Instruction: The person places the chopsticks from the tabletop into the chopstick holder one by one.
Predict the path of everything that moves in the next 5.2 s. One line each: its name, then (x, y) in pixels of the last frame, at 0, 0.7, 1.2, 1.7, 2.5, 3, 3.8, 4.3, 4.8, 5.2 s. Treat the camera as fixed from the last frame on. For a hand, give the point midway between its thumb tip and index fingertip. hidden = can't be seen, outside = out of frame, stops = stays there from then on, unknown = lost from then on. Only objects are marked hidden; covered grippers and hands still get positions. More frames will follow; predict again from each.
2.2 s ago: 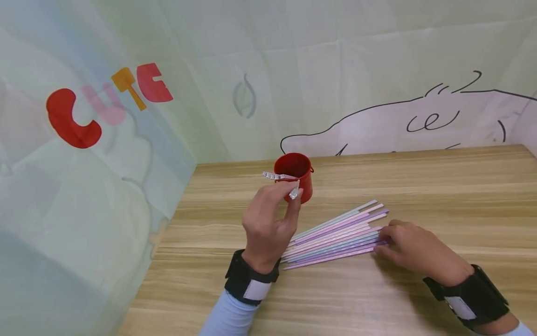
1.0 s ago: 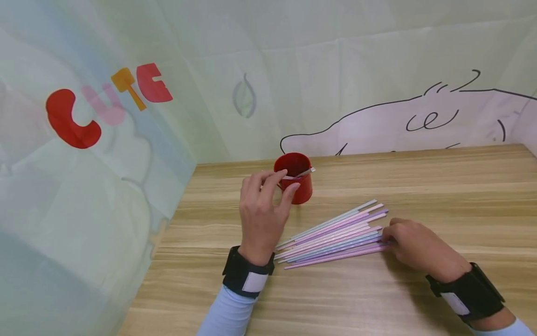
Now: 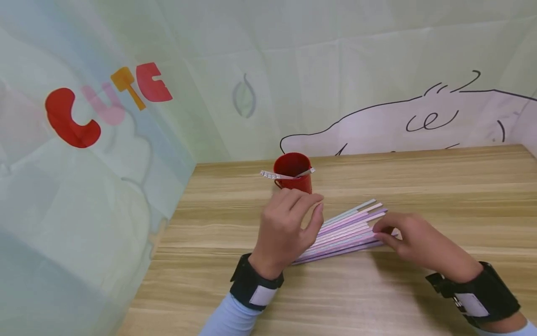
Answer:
pink chopstick: (340, 245) (338, 235) (340, 235) (342, 230) (307, 193) (289, 187) (297, 174) (306, 173) (306, 173) hidden
left hand: (311, 203) (332, 232) (333, 235) (328, 231) (297, 198) (282, 187) (280, 179) (287, 186) (303, 198) (315, 210)
right hand: (364, 235) (358, 228) (358, 227) (355, 229) (354, 230) (354, 231) (354, 233) (363, 235) (370, 241) (375, 243)

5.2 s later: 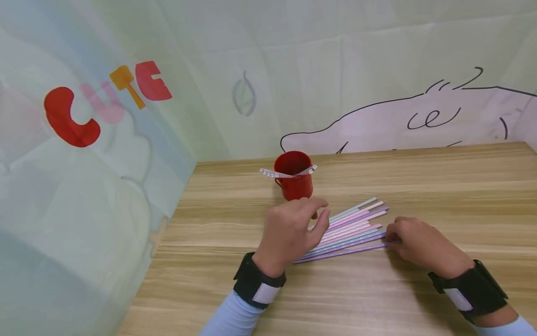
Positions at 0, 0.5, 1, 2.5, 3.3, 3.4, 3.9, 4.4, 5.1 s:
purple chopstick: (342, 253) (342, 250) (345, 239) (315, 196) (256, 174) (252, 173) (246, 169) (271, 172) (276, 174)
left hand: (316, 209) (325, 217) (336, 232) (307, 199) (248, 172) (243, 171) (237, 168) (248, 166) (265, 177)
right hand: (376, 242) (370, 241) (365, 232) (362, 226) (367, 228) (368, 228) (371, 231) (374, 231) (380, 234)

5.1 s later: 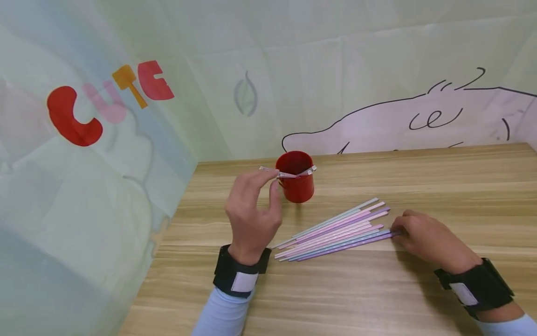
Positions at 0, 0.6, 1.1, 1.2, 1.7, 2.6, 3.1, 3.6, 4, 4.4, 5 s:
purple chopstick: (346, 246) (347, 247) (348, 243) (348, 241) (351, 233) (349, 225) (324, 199) (292, 187) (291, 181) (299, 177) (307, 173)
left hand: (267, 177) (299, 197) (316, 209) (320, 212) (342, 229) (341, 226) (316, 203) (285, 187) (282, 184) (286, 179) (294, 189)
right hand: (381, 235) (382, 235) (381, 229) (381, 226) (374, 224) (372, 219) (369, 230) stops

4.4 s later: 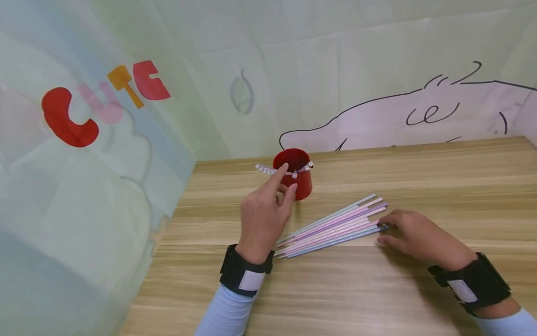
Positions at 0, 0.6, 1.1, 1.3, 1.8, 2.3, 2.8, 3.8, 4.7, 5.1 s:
light blue chopstick: (336, 243) (336, 243) (336, 245) (338, 245) (340, 243) (343, 239) (344, 235) (343, 225) (331, 207) (307, 190)
left hand: (282, 177) (290, 186) (308, 199) (312, 205) (320, 212) (329, 225) (332, 234) (329, 225) (320, 209) (298, 192)
right hand: (366, 230) (367, 229) (372, 232) (373, 232) (375, 230) (372, 227) (370, 225) (357, 233) (358, 239) (358, 240)

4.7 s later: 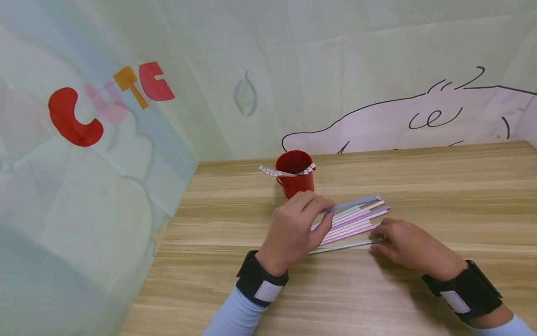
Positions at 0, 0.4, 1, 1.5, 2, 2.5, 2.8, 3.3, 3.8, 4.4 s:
light blue chopstick: (333, 209) (309, 192) (292, 181) (296, 178) (302, 172) (302, 172) (302, 172) hidden hidden hidden
pale green chopstick: (332, 248) (333, 249) (333, 249) (331, 251) (332, 249) (331, 245) (333, 240) (335, 226) (316, 221) (286, 197)
left hand: (322, 210) (301, 193) (283, 181) (286, 181) (287, 179) (322, 214) (336, 229) (332, 223) (320, 212) (275, 187)
right hand: (359, 241) (359, 242) (360, 242) (367, 240) (364, 238) (360, 234) (352, 228) (340, 219) (354, 216) (360, 221)

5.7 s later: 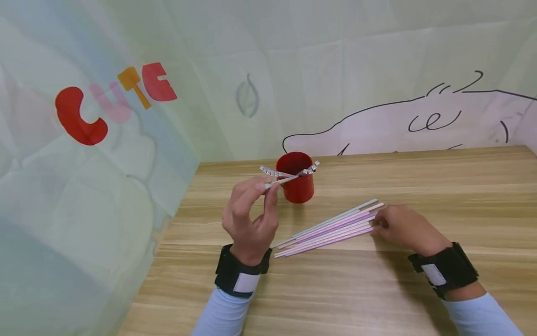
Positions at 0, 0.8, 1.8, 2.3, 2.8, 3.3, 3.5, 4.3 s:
pale green chopstick: (283, 181) (293, 174) stops
pink chopstick: (327, 243) (327, 243) (324, 240) (326, 235) (338, 227) (330, 217) (319, 212) (291, 195)
left hand: (261, 187) (278, 179) (296, 192) (322, 213) (333, 226) (328, 216) (323, 210) (292, 194)
right hand: (362, 226) (364, 227) (367, 225) (363, 220) (358, 216) (353, 208) (350, 211) (348, 219)

